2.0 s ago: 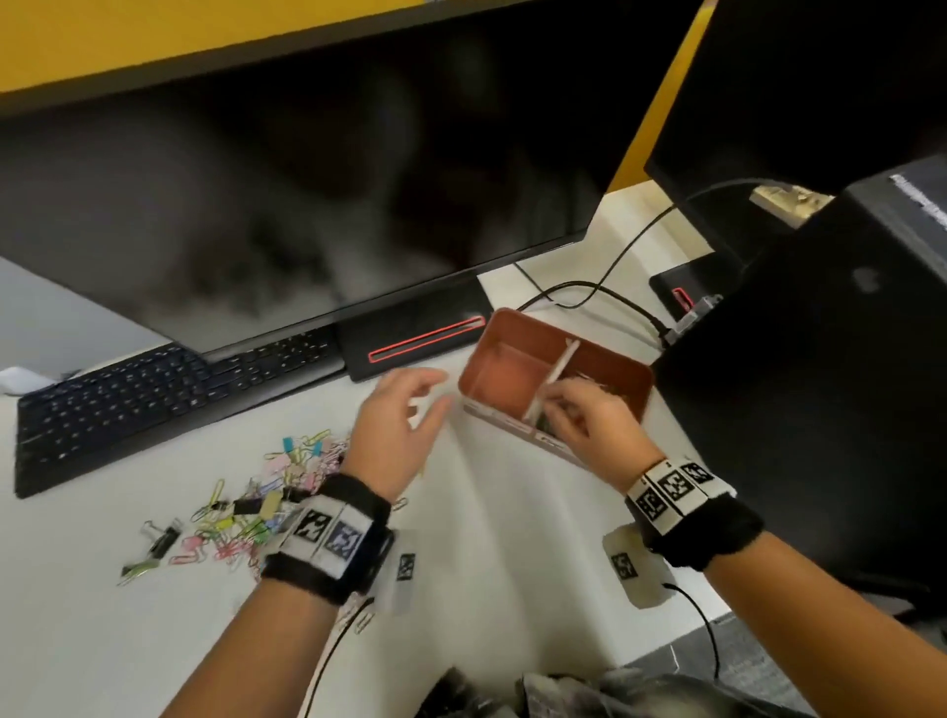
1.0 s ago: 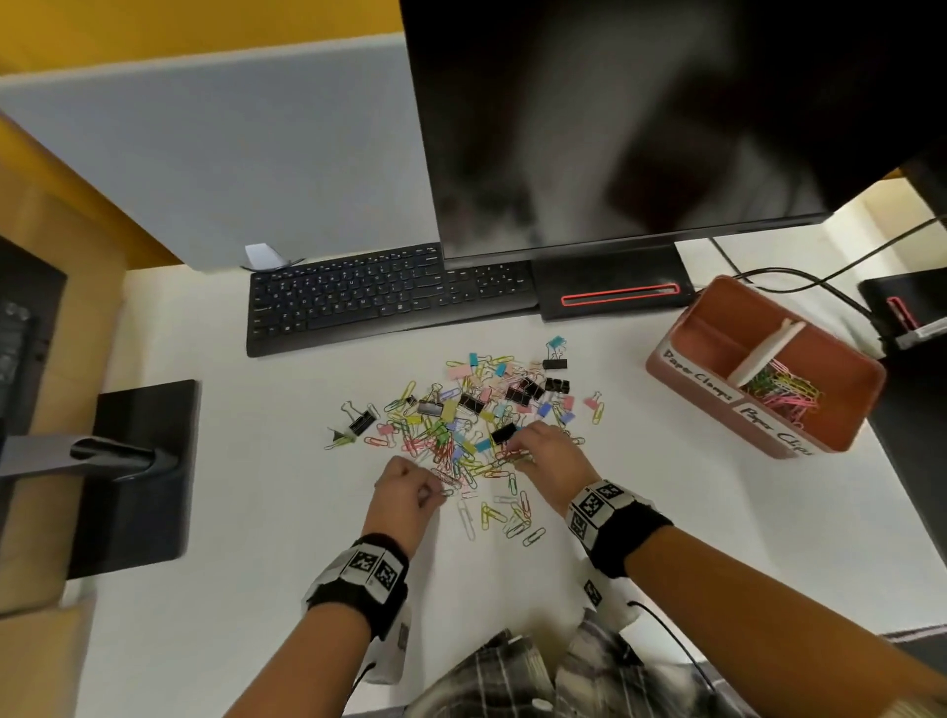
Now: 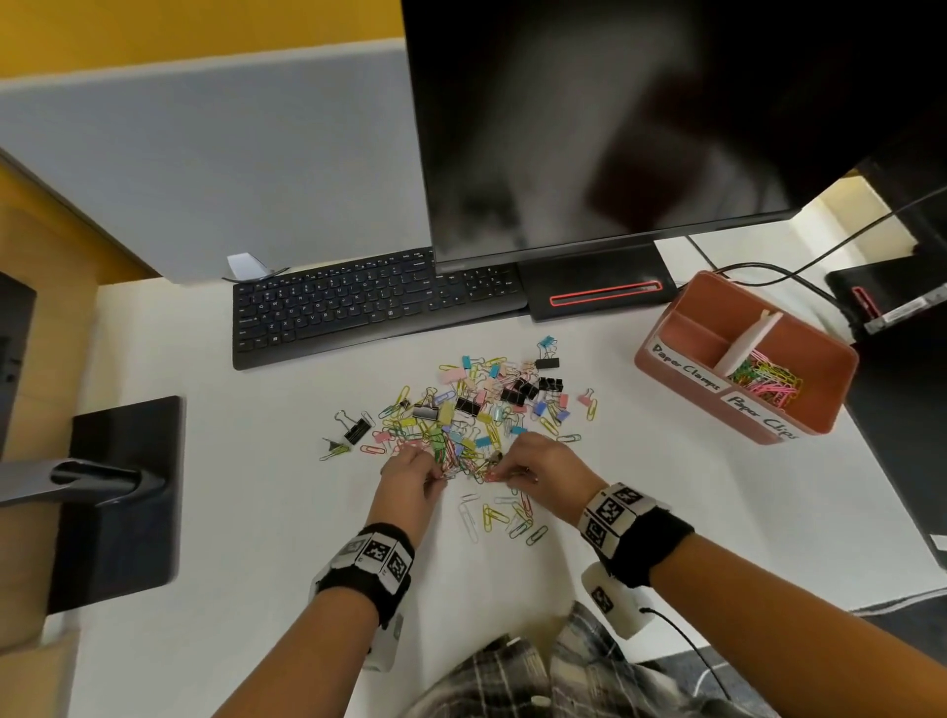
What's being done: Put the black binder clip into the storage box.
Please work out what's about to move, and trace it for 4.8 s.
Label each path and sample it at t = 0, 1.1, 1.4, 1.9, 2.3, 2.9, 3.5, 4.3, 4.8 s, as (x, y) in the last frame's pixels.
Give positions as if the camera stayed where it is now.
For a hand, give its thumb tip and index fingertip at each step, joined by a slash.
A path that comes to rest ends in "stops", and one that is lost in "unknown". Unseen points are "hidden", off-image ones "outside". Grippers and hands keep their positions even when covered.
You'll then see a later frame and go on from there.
bunch of paper clips: hidden (445, 491) (460, 517) (469, 502) (469, 497) (815, 349) hidden hidden hidden
bunch of paper clips: hidden (539, 474) (533, 477) (517, 468) (565, 450) (829, 362) hidden hidden hidden
left hand: (439, 484)/(438, 482) (444, 498)/(443, 493) (457, 521)/(469, 491) (468, 497)/(470, 490) (459, 494)/(470, 479) (800, 358)/(790, 347) (567, 424)/(570, 401) (508, 490)/(508, 481) (498, 475)/(505, 471)
right hand: (498, 480)/(491, 475) (542, 481)/(534, 463) (540, 487)/(524, 459) (516, 471)/(511, 466) (563, 452)/(558, 451) (819, 364)/(814, 349) (649, 450)/(626, 416) (546, 462)/(538, 461) (556, 459)/(546, 461)

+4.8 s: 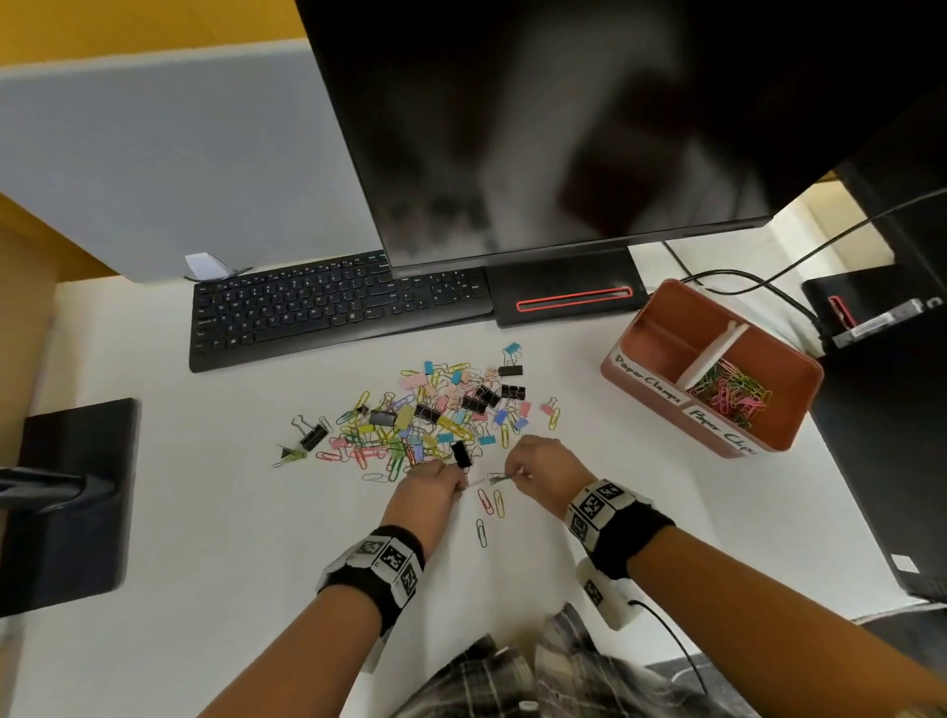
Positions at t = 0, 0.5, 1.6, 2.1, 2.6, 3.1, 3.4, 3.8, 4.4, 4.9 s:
bunch of paper clips: (500, 477) (556, 428) (506, 500) (492, 501) (463, 514) (468, 513) (473, 513) (636, 415) hidden hidden
bunch of paper clips: hidden hidden (438, 484) (419, 489) (421, 482) (424, 471) (425, 472) (562, 425) hidden hidden
left hand: (454, 485)/(462, 481) (472, 497)/(484, 477) (438, 488)/(435, 494) (422, 491)/(424, 498) (421, 484)/(424, 483) (416, 470)/(416, 477) (422, 472)/(428, 469) (544, 436)/(551, 425) (693, 371)/(703, 359) (408, 510)/(384, 506)
right hand: (513, 470)/(504, 471) (567, 422)/(550, 417) (518, 488)/(513, 489) (508, 491)/(492, 483) (480, 500)/(465, 499) (482, 500)/(475, 501) (488, 501)/(478, 504) (643, 429)/(634, 424) (733, 377)/(722, 356) (499, 530)/(477, 518)

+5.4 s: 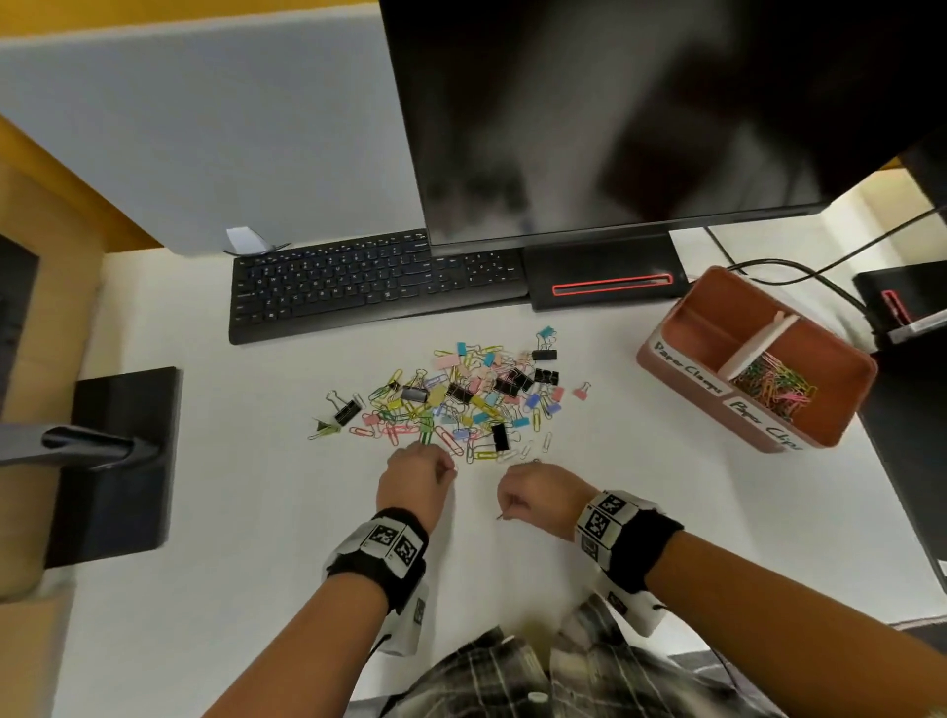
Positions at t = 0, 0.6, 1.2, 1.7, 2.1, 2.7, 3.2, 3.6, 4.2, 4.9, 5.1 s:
pink and green paper clips: hidden hidden (425, 438) (410, 450) (415, 452) (419, 449) (420, 445) (606, 388) (789, 354) hidden hidden
bunch of yellowish paper clips: hidden (480, 453) (471, 466) (448, 463) (454, 468) (464, 469) (466, 474) (663, 398) (788, 354) hidden hidden
left hand: (451, 466)/(451, 466) (433, 444)/(421, 432) (421, 445)/(420, 444) (399, 457)/(404, 433) (401, 448)/(402, 448) (401, 450)/(404, 446) (399, 450)/(408, 444) (585, 399)/(582, 400) (797, 371)/(789, 354) (440, 403)/(436, 394) (430, 404)/(426, 409)
right hand: (501, 512)/(505, 511) (486, 452)/(489, 448) (478, 463)/(457, 439) (461, 452)/(460, 451) (470, 460)/(471, 462) (476, 463)/(477, 460) (478, 469)/(482, 470) (657, 412)/(654, 410) (800, 352)/(785, 347) (477, 385)/(451, 375) (471, 401)/(458, 385)

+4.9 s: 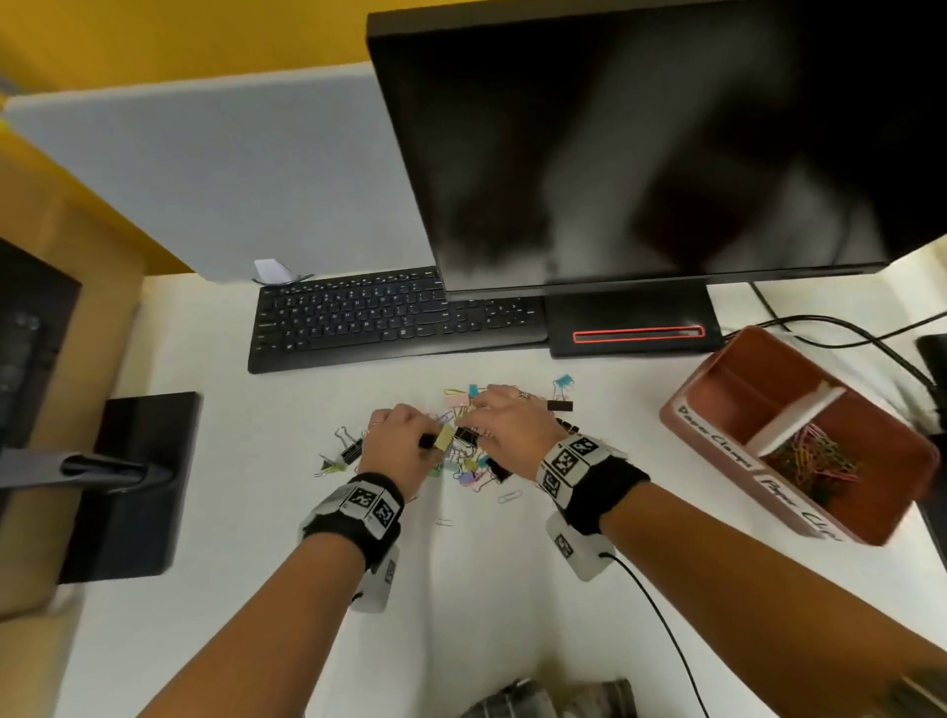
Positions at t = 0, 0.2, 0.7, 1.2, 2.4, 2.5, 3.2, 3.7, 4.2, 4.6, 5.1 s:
yellow and purple paper clips: hidden hidden hidden (435, 435) (400, 418) (401, 416) (414, 426) (410, 422) (506, 403) (873, 456) hidden
bunch of yellow paper clips: hidden hidden hidden (501, 404) (448, 395) (448, 395) (482, 424) (487, 427) (624, 418) (910, 454) hidden
left hand: (447, 449)/(444, 438) (437, 450)/(433, 454) (418, 459)/(409, 434) (429, 437)/(433, 426) (392, 425)/(388, 417) (390, 428)/(385, 423) (393, 424)/(402, 420) (391, 422)/(402, 421) (495, 419)/(494, 415) (886, 451)/(877, 436) (664, 418)/(670, 414)
right hand: (484, 437)/(459, 423) (478, 451)/(467, 433) (525, 435)/(523, 422) (512, 401)/(505, 392) (454, 401)/(454, 392) (455, 399)/(454, 394) (488, 421)/(481, 418) (492, 418)/(493, 423) (620, 428)/(611, 416) (900, 460)/(892, 445) (768, 435)/(758, 421)

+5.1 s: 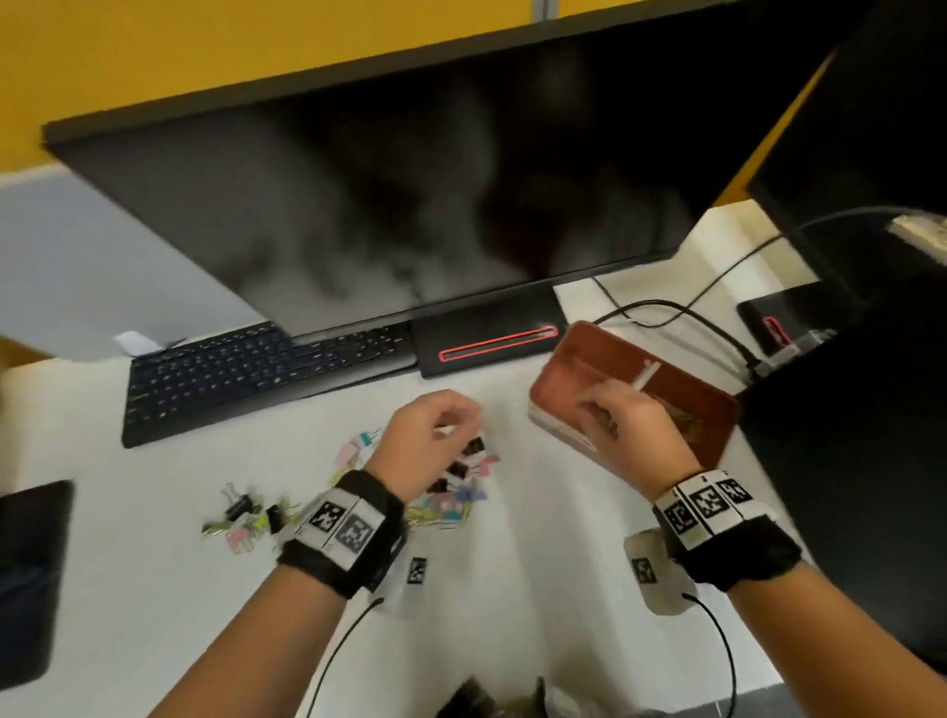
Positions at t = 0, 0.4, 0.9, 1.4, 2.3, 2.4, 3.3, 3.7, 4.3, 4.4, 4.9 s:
black binder clip: (275, 518) (273, 520) (276, 515) (233, 482) hidden hidden (270, 493) stops
yellow binder clip: (338, 478) (338, 478) (337, 485) (413, 421) hidden hidden (385, 444) stops
bunch of yellow paper clips: hidden hidden hidden hidden hidden hidden hidden (315, 517) (294, 517) (302, 514) (318, 485)
left hand: (487, 421)/(492, 416) (284, 537)/(268, 508) (286, 529)/(274, 512) (236, 493)/(226, 476) (274, 497)/(281, 501) (268, 494)/(280, 499) (229, 566)/(215, 553) (227, 534)/(231, 535) (248, 542)/(256, 533) (244, 551)/(252, 545) (239, 548)/(235, 552)
right hand: (584, 417)/(575, 407) (363, 484)/(344, 455) (324, 497)/(327, 490) (401, 430)/(400, 416) (360, 476)/(353, 474) (358, 479)/(353, 480) (322, 519)/(307, 517) (318, 517)/(316, 516) (300, 511)/(297, 507) (308, 508)/(306, 502) (321, 477)/(324, 482)

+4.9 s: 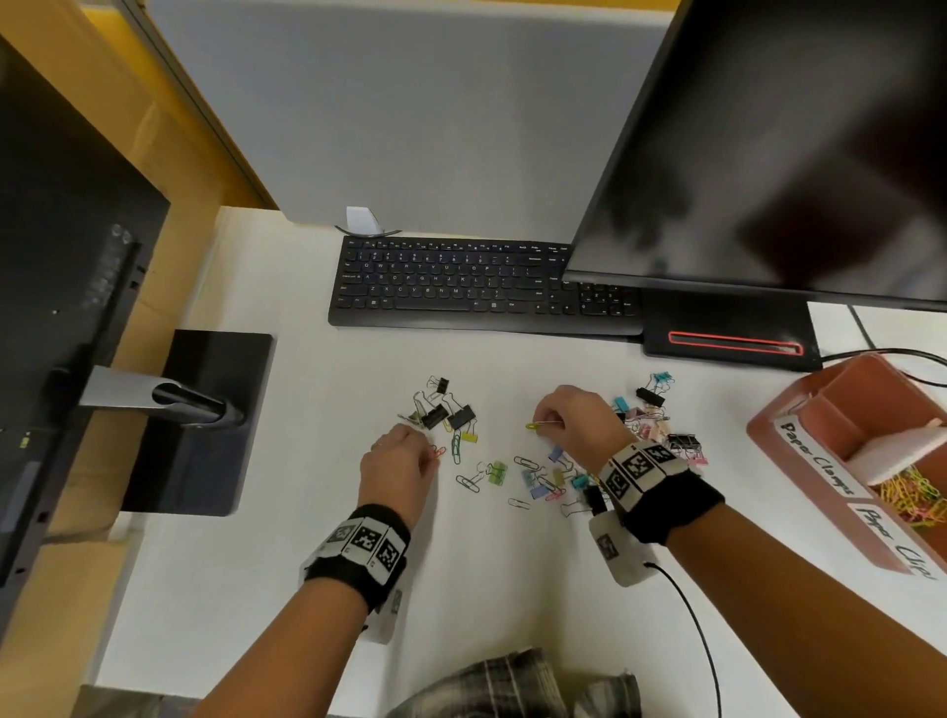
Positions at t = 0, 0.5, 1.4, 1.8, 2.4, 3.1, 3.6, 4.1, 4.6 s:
bunch of colored paper clips: (438, 453) hidden hidden (462, 442) (536, 433) hidden hidden hidden hidden
bunch of yellow paper clips: (533, 426) (520, 460) (539, 448) (518, 468) (557, 461) hidden hidden hidden hidden
left hand: (432, 458)/(428, 461) (439, 451)/(443, 450) (452, 445)/(459, 443) (457, 443)/(460, 440) (531, 439)/(527, 446) outside (463, 477)/(482, 455) (473, 484)/(472, 486) (421, 427)/(425, 426)
right hand: (542, 421)/(537, 426) (536, 471)/(526, 461) (546, 448)/(545, 449) (535, 462)/(524, 464) (570, 458)/(559, 458) outside (658, 498)/(636, 479) (518, 502)/(515, 492) (513, 482)/(502, 473)

